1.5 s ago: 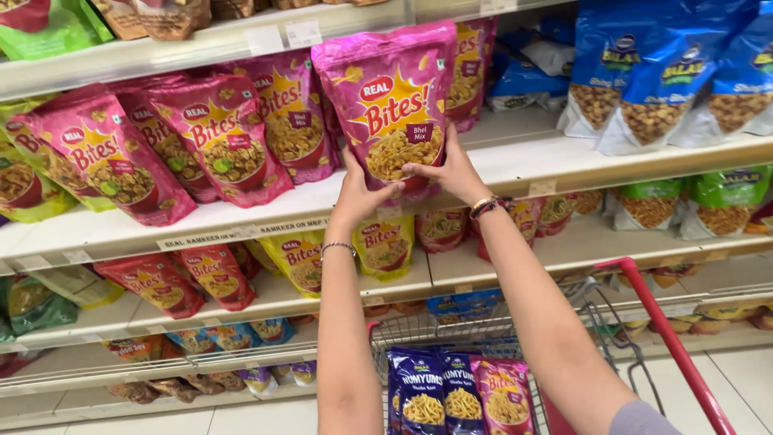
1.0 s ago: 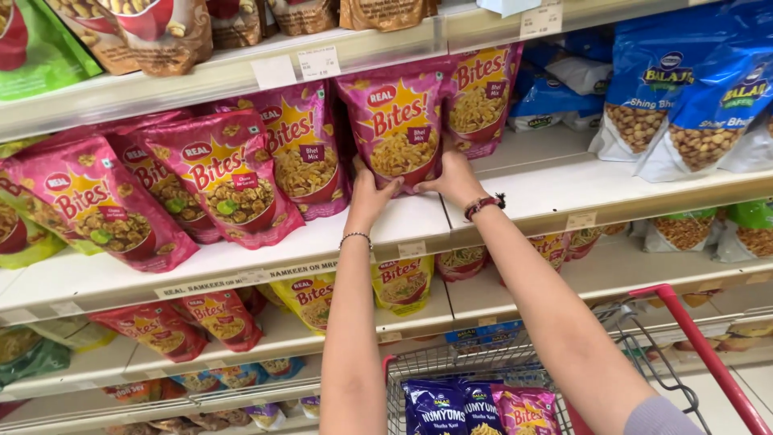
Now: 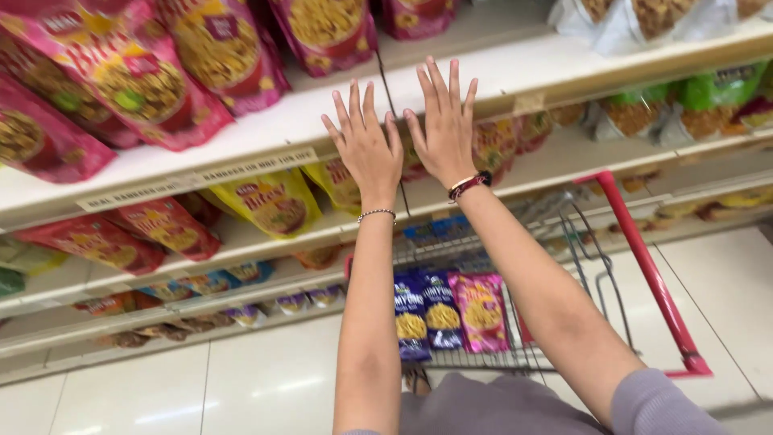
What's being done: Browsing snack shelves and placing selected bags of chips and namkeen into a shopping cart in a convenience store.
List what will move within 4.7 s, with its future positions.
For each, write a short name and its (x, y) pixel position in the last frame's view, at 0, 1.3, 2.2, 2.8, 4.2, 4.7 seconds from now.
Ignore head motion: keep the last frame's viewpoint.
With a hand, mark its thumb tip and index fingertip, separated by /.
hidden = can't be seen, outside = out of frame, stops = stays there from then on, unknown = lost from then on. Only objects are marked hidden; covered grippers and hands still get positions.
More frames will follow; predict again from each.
pink Real Bites Bhel Mix bag: (481, 312) (476, 285) (471, 288) (465, 283) (494, 258) (535, 241)
left hand: (387, 113)/(365, 83) (463, 317)/(450, 304) (463, 307)/(455, 308) (460, 293)/(438, 301) (447, 274)/(456, 256) (474, 284)/(466, 249)
right hand: (405, 110)/(424, 66) (491, 311)/(497, 295) (481, 311)/(491, 311) (489, 299)/(490, 282) (537, 279)/(531, 247) (565, 257)/(559, 227)

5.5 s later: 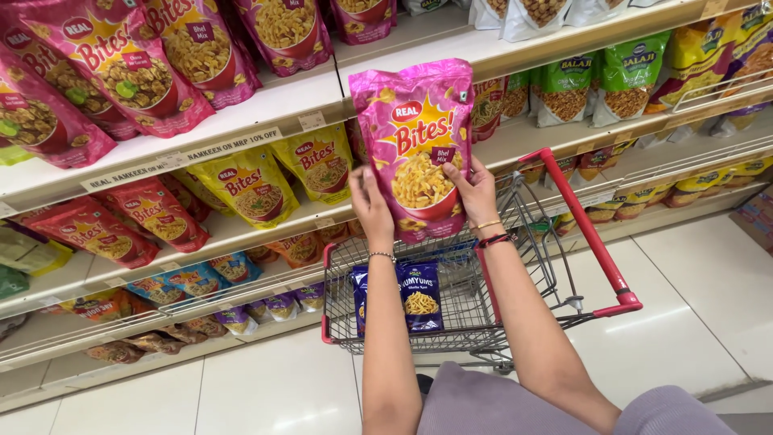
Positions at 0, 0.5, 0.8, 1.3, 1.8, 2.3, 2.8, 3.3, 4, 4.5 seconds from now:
pink Real Bites Bhel Mix bag: (418, 150) (425, 149) (422, 127) (394, 32) outside outside outside (384, 3) stops
dark blue Balaji Numyums bag: (361, 298) (361, 298) (361, 298) (361, 298) (361, 298) (361, 298) (361, 298) (361, 298) (380, 304) (388, 302)
left hand: (363, 174)/(374, 177) (368, 149)/(390, 149) (362, 131)/(383, 127) (336, 44)/(357, 41) outside (384, 53)/(335, 12) (381, 54)/(340, 27) (400, 125)/(397, 104) (415, 307)/(390, 297) (398, 301)/(366, 303)
right hand: (447, 166)/(448, 150) (460, 108)/(455, 107) (466, 58)/(462, 53) (406, 90)/(432, 9) (393, 32)/outside (390, 55)/outside (393, 52)/outside (419, 121)/(429, 90) (443, 307)/(443, 285) (416, 307)/(420, 297)

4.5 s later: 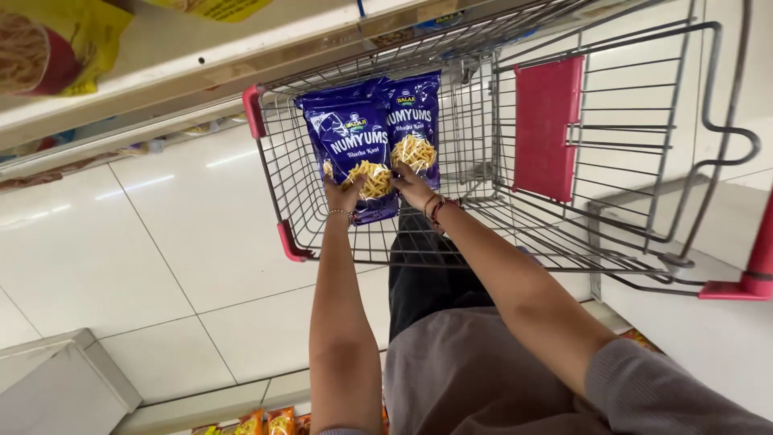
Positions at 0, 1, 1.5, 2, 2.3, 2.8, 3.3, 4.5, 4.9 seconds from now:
dark blue Balaji Numyums bag: (355, 152) (405, 154) (429, 149) (440, 182) hidden hidden hidden hidden hidden
left hand: (366, 176)/(323, 174) (376, 167)/(375, 158) (361, 114)/(360, 117) (284, 82)/(306, 62) (252, 42)/(273, 16) outside unknown
right hand: (390, 180)/(396, 161) (464, 128)/(444, 134) (495, 61)/(483, 49) outside unknown

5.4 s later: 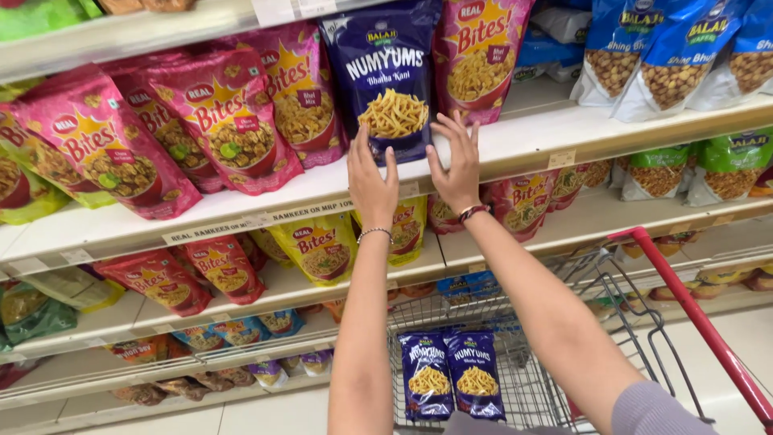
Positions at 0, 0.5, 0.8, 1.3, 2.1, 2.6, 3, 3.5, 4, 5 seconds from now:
dark blue Balaji Numyums bag: (475, 372) (475, 372) (475, 372) (475, 362) (489, 368) (537, 353) (549, 290) (565, 112) (491, 64) (553, 38)
left hand: (390, 149)/(359, 124) (437, 258)/(435, 236) (455, 321)/(453, 297) (465, 397)/(459, 391) (469, 380)/(463, 378) (507, 364)/(505, 362) (512, 306)/(517, 309) (517, 144)/(516, 133) (461, 105)/(455, 84) (541, 94)/(518, 53)
right hand: (428, 146)/(434, 124) (467, 259)/(465, 237) (484, 330)/(481, 308) (498, 398)/(512, 380) (510, 373)/(510, 377) (570, 360)/(572, 357) (596, 314)/(593, 290) (597, 151)/(619, 108) (518, 109)/(526, 68) (557, 100)/(595, 55)

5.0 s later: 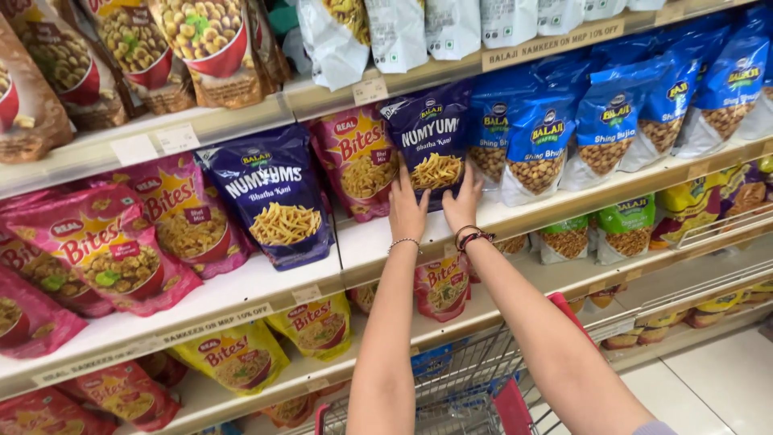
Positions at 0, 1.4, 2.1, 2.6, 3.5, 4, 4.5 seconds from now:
pink Real Bites Bhel Mix bag: (360, 162) (376, 166) (379, 170) (385, 157) stops
dark blue Balaji Numyums bag: (271, 199) (271, 199) (271, 199) (287, 195) (458, 149) (459, 143) hidden
dark blue Balaji Numyums bag: (432, 145) (447, 145) (449, 148) (449, 136) hidden hidden hidden
left hand: (429, 193)/(401, 161) (403, 224)/(381, 158) (408, 228)/(379, 162) (308, 228)/(250, 237) (455, 208)/(424, 177) (465, 204)/(432, 174) (452, 378)/(434, 347)
right hand: (450, 193)/(471, 157) (437, 197)/(441, 137) (443, 198)/(440, 134) (359, 211)/(360, 184) (476, 204)/(507, 149) (493, 209)/(516, 168) (486, 361)/(480, 333)

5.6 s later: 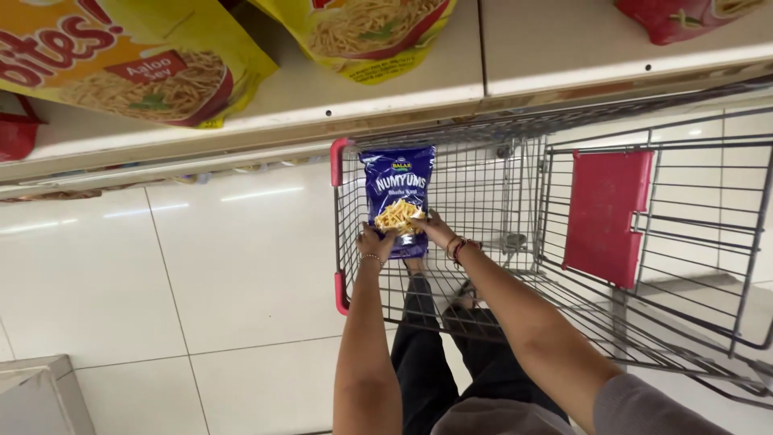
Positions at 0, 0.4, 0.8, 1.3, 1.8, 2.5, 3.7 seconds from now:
dark blue Balaji Numyums bag: (399, 202) (414, 219) (504, 216) outside hidden hidden hidden
left hand: (396, 231)/(359, 221) (416, 238)/(381, 242) (473, 233)/(451, 220) (627, 231)/(587, 192) unknown
right hand: (410, 219)/(422, 210) (426, 240)/(430, 227) (519, 234)/(515, 216) (697, 206)/(748, 154) unknown

